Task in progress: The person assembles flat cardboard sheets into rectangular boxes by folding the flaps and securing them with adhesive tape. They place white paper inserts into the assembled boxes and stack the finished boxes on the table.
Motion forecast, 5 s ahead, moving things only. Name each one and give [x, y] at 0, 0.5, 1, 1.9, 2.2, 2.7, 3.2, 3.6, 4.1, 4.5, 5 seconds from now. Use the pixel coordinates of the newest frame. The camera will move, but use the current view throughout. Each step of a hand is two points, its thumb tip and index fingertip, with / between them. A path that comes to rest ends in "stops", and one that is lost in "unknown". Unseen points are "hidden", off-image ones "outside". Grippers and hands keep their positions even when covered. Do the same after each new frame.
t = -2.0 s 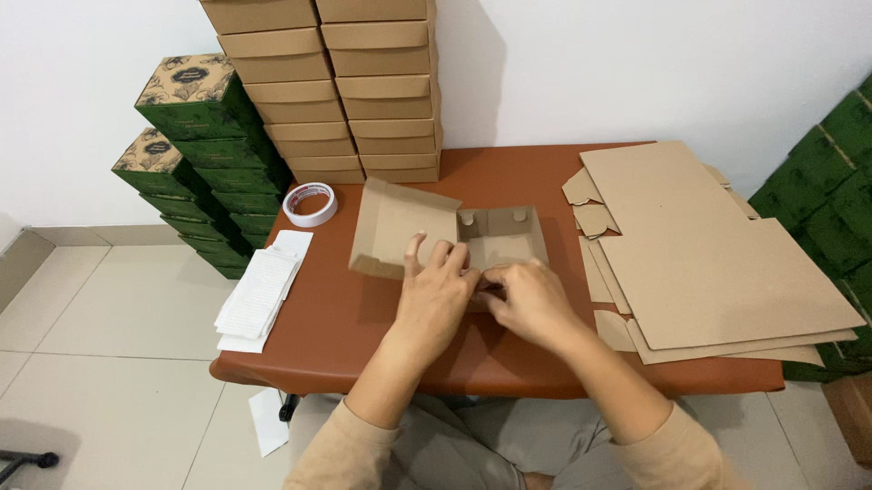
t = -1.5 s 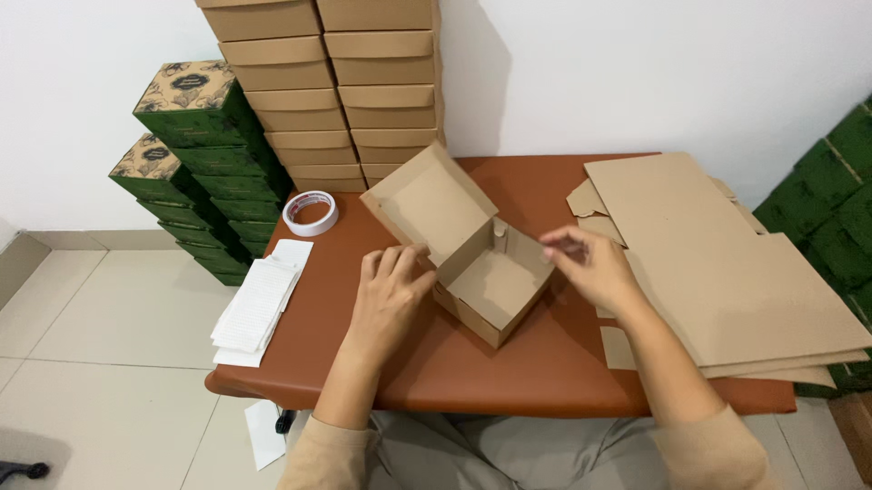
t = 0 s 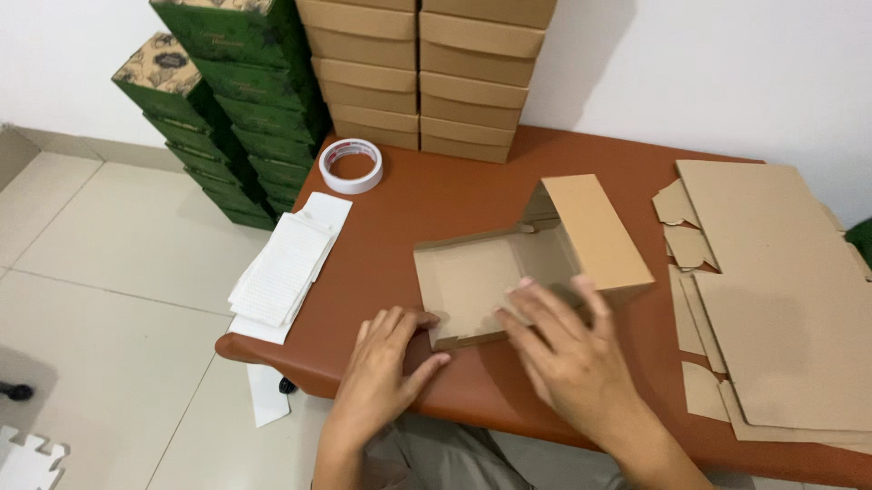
brown cardboard box with hinged lid: [534, 261] [525, 260] [534, 264] [545, 273] [547, 274] [545, 274] [548, 274] [547, 276] [531, 280] [539, 284] [569, 282]
left hand: [449, 356]/[438, 327] [438, 351]/[436, 354] [455, 339]/[452, 342] [468, 327]/[463, 342] [461, 327]/[458, 344] [471, 339]/[474, 323] [470, 366]/[462, 359] [491, 381]/[481, 373] [514, 389]/[510, 383] [535, 418]/[509, 390] [556, 398]/[550, 392]
right hand: [521, 340]/[498, 312] [482, 337]/[478, 340] [478, 345]/[471, 345] [486, 353]/[486, 362] [484, 354]/[484, 361] [481, 348]/[489, 358] [478, 346]/[474, 342] [485, 359]/[477, 356] [514, 367]/[516, 382] [538, 373]/[536, 388] [656, 377]/[622, 341]

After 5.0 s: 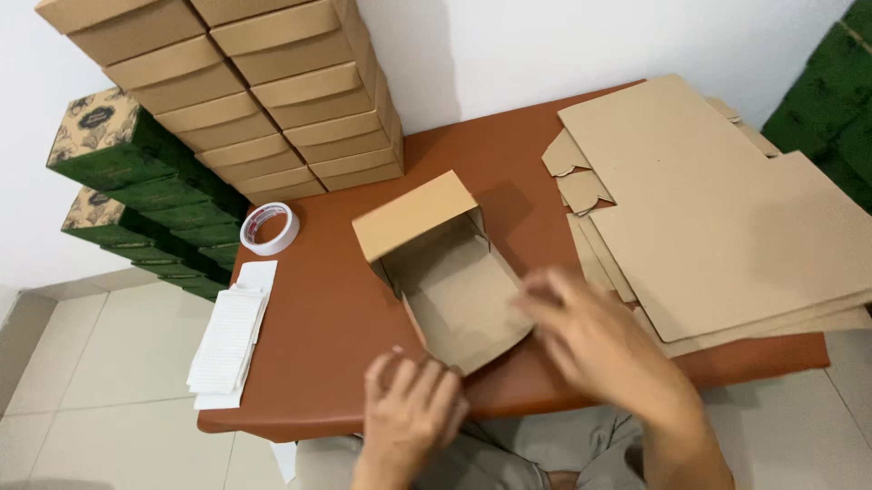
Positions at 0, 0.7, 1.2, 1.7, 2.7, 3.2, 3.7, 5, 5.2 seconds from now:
brown cardboard box with hinged lid: [443, 272] [438, 270] [427, 274] [416, 270] [409, 276] [408, 279] [417, 279] [381, 282] [383, 252]
left hand: [452, 382]/[450, 378] [477, 333]/[483, 334] [480, 337]/[470, 349] [484, 339]/[480, 348] [476, 339]/[474, 354] [469, 337]/[477, 330] [478, 347]/[477, 341] [387, 370]/[349, 327] [389, 378]/[370, 376]
right hand: [553, 331]/[510, 309] [526, 366]/[526, 355] [537, 338]/[538, 341] [503, 329]/[499, 330] [498, 343]/[488, 344] [507, 345]/[507, 350] [505, 335]/[501, 340] [533, 234]/[494, 269] [522, 192]/[486, 199]

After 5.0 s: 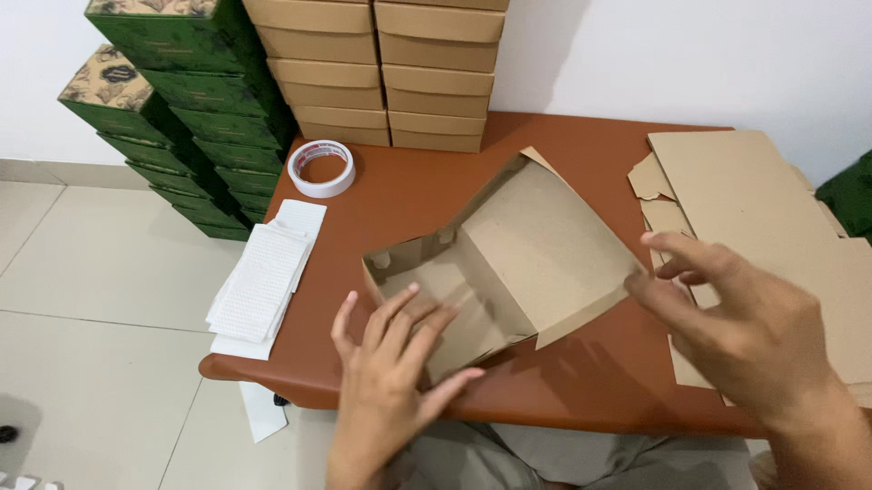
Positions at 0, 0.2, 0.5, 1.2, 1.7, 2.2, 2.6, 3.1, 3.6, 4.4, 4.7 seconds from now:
brown cardboard box with hinged lid: [497, 269] [504, 238] [507, 239] [512, 236] [514, 232] [517, 236] [529, 242] [546, 246] [551, 254] [544, 243] [543, 237]
white folded paper napkin: [256, 282] [256, 282] [256, 282] [256, 282] [280, 266] [278, 275] [334, 236] [515, 291] [522, 298] [496, 308] [526, 303]
left hand: [484, 367]/[453, 311] [482, 375]/[457, 367] [554, 362]/[520, 368] [280, 277]/[242, 256] [256, 267]/[256, 269] [263, 268]/[281, 241] [276, 210]/[275, 215] [468, 280]/[464, 250] [467, 283]/[467, 273] [440, 282]/[440, 275] [487, 216]/[441, 198]
right hand: [691, 263]/[637, 288] [684, 215]/[647, 213] [585, 194]/[579, 155] [583, 206]/[599, 151] [582, 207]/[603, 147] [582, 211]/[606, 148] [596, 207]/[620, 146] [604, 209]/[631, 150] [605, 209]/[626, 151] [602, 205]/[620, 147] [613, 198]/[636, 141]

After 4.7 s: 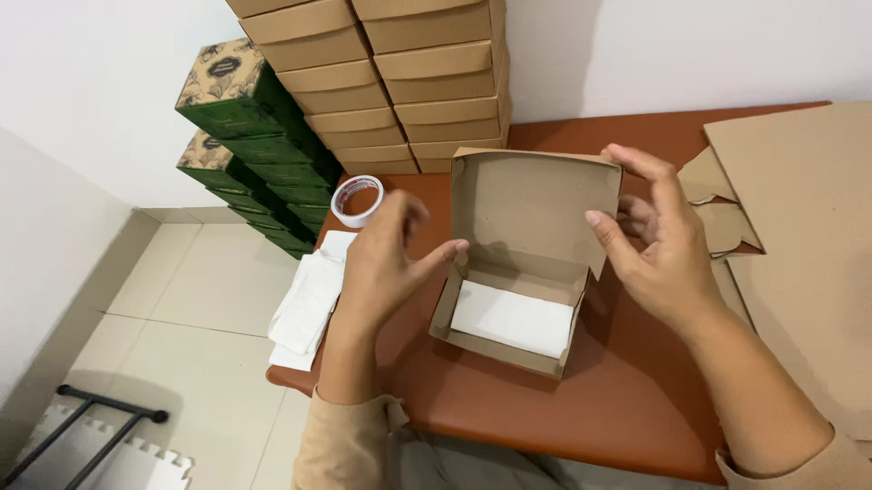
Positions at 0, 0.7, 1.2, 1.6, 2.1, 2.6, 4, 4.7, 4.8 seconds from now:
brown cardboard box with hinged lid: [522, 261] [502, 290] [503, 332] [506, 339] [499, 343] [498, 337] [501, 380] outside outside
left hand: [465, 243]/[420, 230] [429, 286]/[429, 281] [414, 316]/[434, 297] [422, 327]/[445, 305] [428, 397]/[443, 359] [447, 423]/[442, 363] [438, 401]/[427, 340] [456, 331]/[439, 288] [427, 307]/[437, 292]
right hand: [595, 217]/[613, 154] [578, 290]/[603, 277] [594, 310]/[551, 291] [579, 301]/[574, 301] [599, 405]/[555, 320] [591, 391]/[572, 359] [552, 438]/[563, 420] outside outside

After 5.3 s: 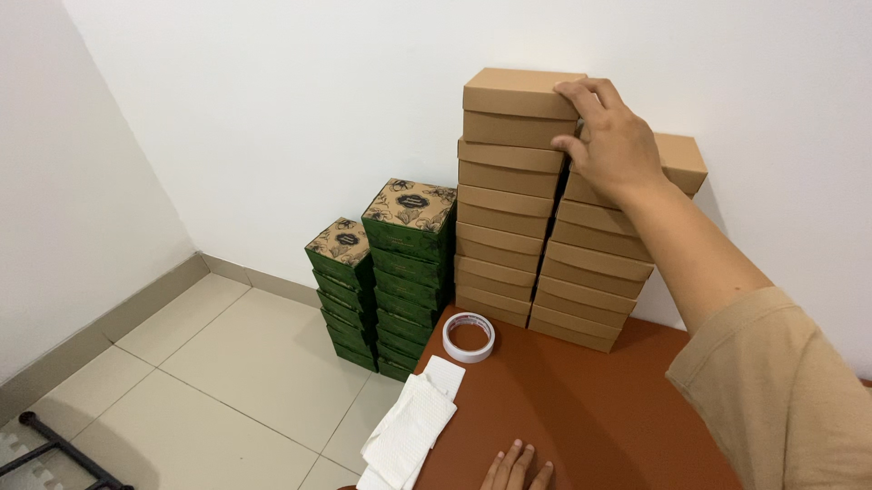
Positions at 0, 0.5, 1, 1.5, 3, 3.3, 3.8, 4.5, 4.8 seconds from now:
left hand: [542, 469]/[549, 464] outside/[551, 454] outside/[616, 457] outside/[633, 481] outside/[644, 474] outside/[630, 452] outside outside outside
right hand: [558, 140]/[560, 91] [577, 243]/[584, 192] outside outside outside outside outside outside outside

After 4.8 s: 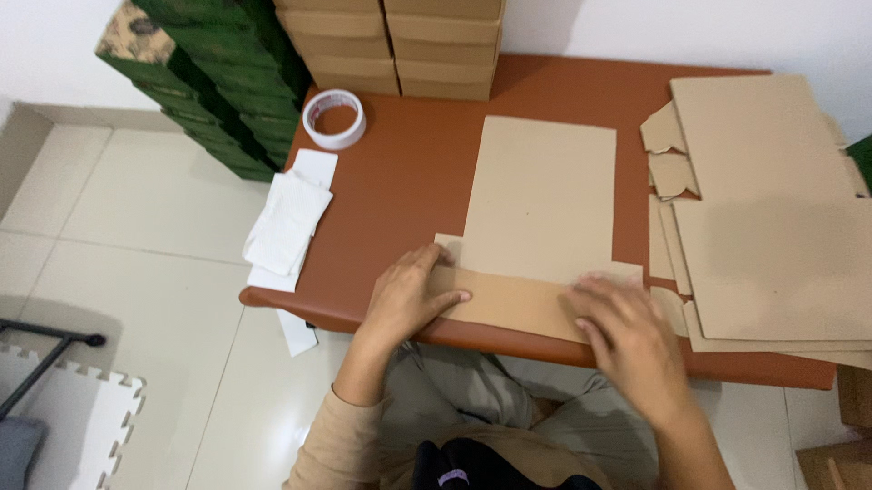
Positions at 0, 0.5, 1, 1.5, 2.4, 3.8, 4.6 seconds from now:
flat die-cut cardboard sheet: [537, 238] [530, 232] [530, 229] [536, 233] [537, 247] [513, 225] [526, 238]
left hand: [465, 297]/[447, 265] [448, 281]/[451, 269] [448, 280]/[451, 266] [450, 282]/[465, 248] [434, 262]/[419, 285] [429, 277]/[456, 219] [432, 263]/[454, 225]
right hand: [581, 322]/[569, 294] [522, 369]/[516, 330] [469, 347]/[463, 314] [589, 369]/[602, 307] [635, 278]/[641, 271] [450, 328]/[457, 278] [572, 309]/[572, 269]

